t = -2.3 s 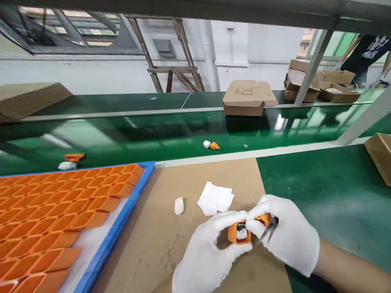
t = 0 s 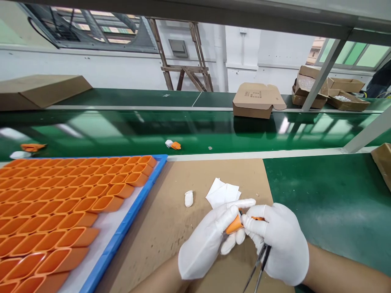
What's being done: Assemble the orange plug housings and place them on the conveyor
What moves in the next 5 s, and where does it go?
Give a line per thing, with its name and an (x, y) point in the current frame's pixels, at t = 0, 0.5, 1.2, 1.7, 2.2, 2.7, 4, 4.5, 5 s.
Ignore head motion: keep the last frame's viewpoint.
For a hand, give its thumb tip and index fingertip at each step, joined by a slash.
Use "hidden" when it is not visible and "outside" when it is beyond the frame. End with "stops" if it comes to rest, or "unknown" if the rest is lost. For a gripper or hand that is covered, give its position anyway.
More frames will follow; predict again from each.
orange plug housing shell: (234, 223) (243, 209) (239, 221) (242, 223) (241, 226) (243, 218) (245, 221) (233, 210) (239, 220)
white-wrapped circuit board wired to orange plug cap: (254, 218) (261, 209) (250, 217) (253, 220) (247, 221) (262, 213) (258, 214) (256, 204) (263, 200)
black metal tweezers: (259, 265) (272, 196) (263, 256) (258, 260) (253, 267) (271, 215) (292, 248) (281, 225) (278, 217)
left hand: (238, 203)/(252, 207) (242, 202)/(265, 211) (249, 241)/(250, 224) (253, 242)/(251, 228) (257, 235)/(252, 233) (246, 207)/(255, 203) (256, 232)/(253, 223) (233, 210)/(250, 203) (247, 233)/(252, 218)
right hand: (246, 232)/(239, 241) (252, 211)/(255, 213) (258, 219)/(245, 221) (269, 232)/(252, 220) (264, 239)/(251, 228) (250, 218)/(252, 224) (268, 208)/(260, 206) (260, 208)/(255, 188) (266, 201)/(259, 192)

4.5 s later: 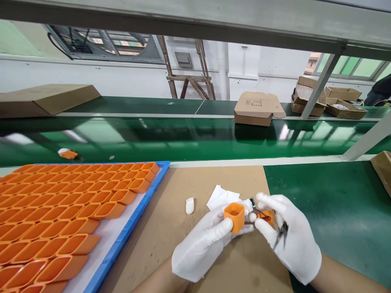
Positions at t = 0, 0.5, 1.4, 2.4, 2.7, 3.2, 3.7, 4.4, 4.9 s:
orange plug housing shell: (234, 217) (240, 228) (239, 226) (241, 227) (243, 226) (243, 222) (246, 225) (249, 226) (245, 228)
white-wrapped circuit board wired to orange plug cap: (257, 212) (263, 208) (259, 225) (254, 229) (255, 228) (262, 222) (255, 225) (259, 225) (258, 229)
black metal tweezers: (282, 234) (279, 225) (286, 249) (274, 263) (270, 265) (264, 270) (277, 229) (282, 209) (277, 209)
left hand: (234, 217)/(251, 211) (248, 242)/(253, 226) (246, 233)/(246, 217) (249, 236)/(248, 218) (253, 234)/(251, 218) (252, 228)/(248, 213) (252, 234)/(249, 216) (255, 233)/(250, 216) (254, 228)/(253, 206)
right hand: (261, 216)/(255, 196) (266, 209)/(259, 199) (265, 224)/(261, 210) (266, 225)/(257, 236) (269, 222)/(255, 230) (259, 216)/(259, 228) (260, 221)/(252, 218) (258, 215)/(260, 221) (251, 221)/(256, 225)

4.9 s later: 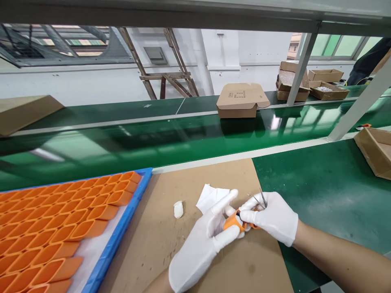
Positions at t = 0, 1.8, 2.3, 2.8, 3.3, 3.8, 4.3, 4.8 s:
orange plug housing shell: (232, 223) (226, 226) (227, 223) (230, 222) (226, 223) (229, 227) (222, 212) (217, 205)
white-wrapped circuit board wired to orange plug cap: (246, 222) (237, 222) (241, 218) (246, 232) (239, 216) (241, 221) (239, 203) (225, 192)
black metal tweezers: (263, 199) hidden (255, 231) (252, 204) (248, 249) (251, 265) (273, 191) (271, 200)
left hand: (240, 222)/(241, 200) (239, 245)/(236, 213) (239, 215)/(236, 199) (229, 202)/(241, 209) (241, 231)/(240, 228) (242, 237)/(241, 229) (224, 200)/(232, 201) (227, 202)/(226, 194)

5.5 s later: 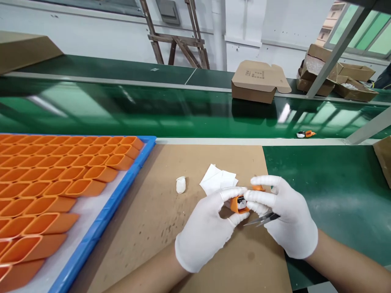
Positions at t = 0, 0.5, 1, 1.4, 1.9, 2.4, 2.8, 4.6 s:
orange plug housing shell: (239, 205) (243, 214) (242, 211) (243, 210) (239, 207) (236, 209) (230, 209) (234, 216)
white-wrapped circuit board wired to orange plug cap: (247, 199) (252, 214) (250, 211) (251, 212) (254, 209) (267, 196) (258, 200) hidden
black metal tweezers: (263, 220) (264, 202) (262, 192) (273, 196) (278, 203) (301, 178) (273, 199) hidden
left hand: (245, 211)/(249, 194) (250, 223)/(257, 206) (246, 218)/(253, 200) (247, 217)/(250, 199) (246, 215)/(248, 197) (245, 220)/(255, 206) (237, 225)/(250, 214) (243, 232)/(246, 207)
right hand: (253, 197)/(244, 189) (258, 208)/(246, 208) (251, 202)/(249, 201) (254, 203)/(247, 195) (257, 205)/(256, 211) (270, 193)/(269, 187) (256, 206)/(249, 184) unknown

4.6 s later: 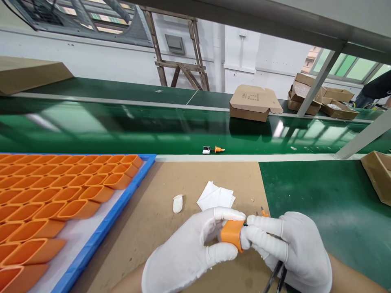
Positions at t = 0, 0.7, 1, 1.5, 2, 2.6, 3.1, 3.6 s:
orange plug housing shell: (232, 234) (235, 228) (240, 242) (243, 223) (240, 238) (238, 226) (244, 240) (239, 232)
white-wrapped circuit board wired to orange plug cap: hidden (252, 226) (255, 236) (254, 232) (244, 270) (252, 243) hidden hidden
black metal tweezers: hidden (293, 218) (275, 212) (261, 207) (239, 209) (260, 210) (262, 220) (258, 212)
left hand: (241, 251)/(243, 224) (246, 243)/(246, 215) (248, 264)/(252, 230) (253, 245)/(247, 208) (253, 248)/(242, 219) (244, 233)/(237, 215) (253, 246)/(252, 230) (246, 239)/(243, 224)

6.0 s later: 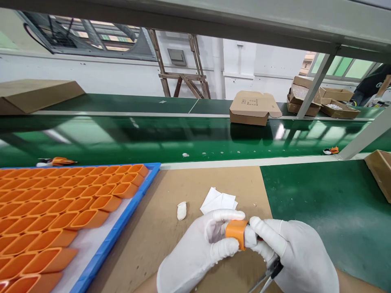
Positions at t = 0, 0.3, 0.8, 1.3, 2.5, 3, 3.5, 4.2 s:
orange plug housing shell: (236, 234) (239, 235) (238, 234) (245, 251) (239, 230) (238, 229) (237, 225) (245, 232)
white-wrapped circuit board wired to orange plug cap: (251, 236) (251, 237) (255, 239) (263, 259) (245, 229) (241, 230) (243, 222) (261, 246)
black metal tweezers: (268, 276) (259, 280) (286, 227) (277, 223) (258, 280) (248, 288) (256, 269) (270, 212)
left hand: (244, 244)/(244, 224) (249, 245)/(247, 222) (244, 246)/(248, 221) (254, 276)/(253, 241) (243, 237)/(242, 216) (243, 235)/(243, 219) (242, 227)/(242, 212) (238, 223)/(248, 214)
right hand: (253, 238)/(251, 249) (258, 233)/(253, 243) (264, 226)/(253, 219) (256, 247)/(266, 238) (269, 239)/(248, 221) (252, 240)/(247, 232) (251, 241)/(245, 231) (248, 233)/(261, 243)

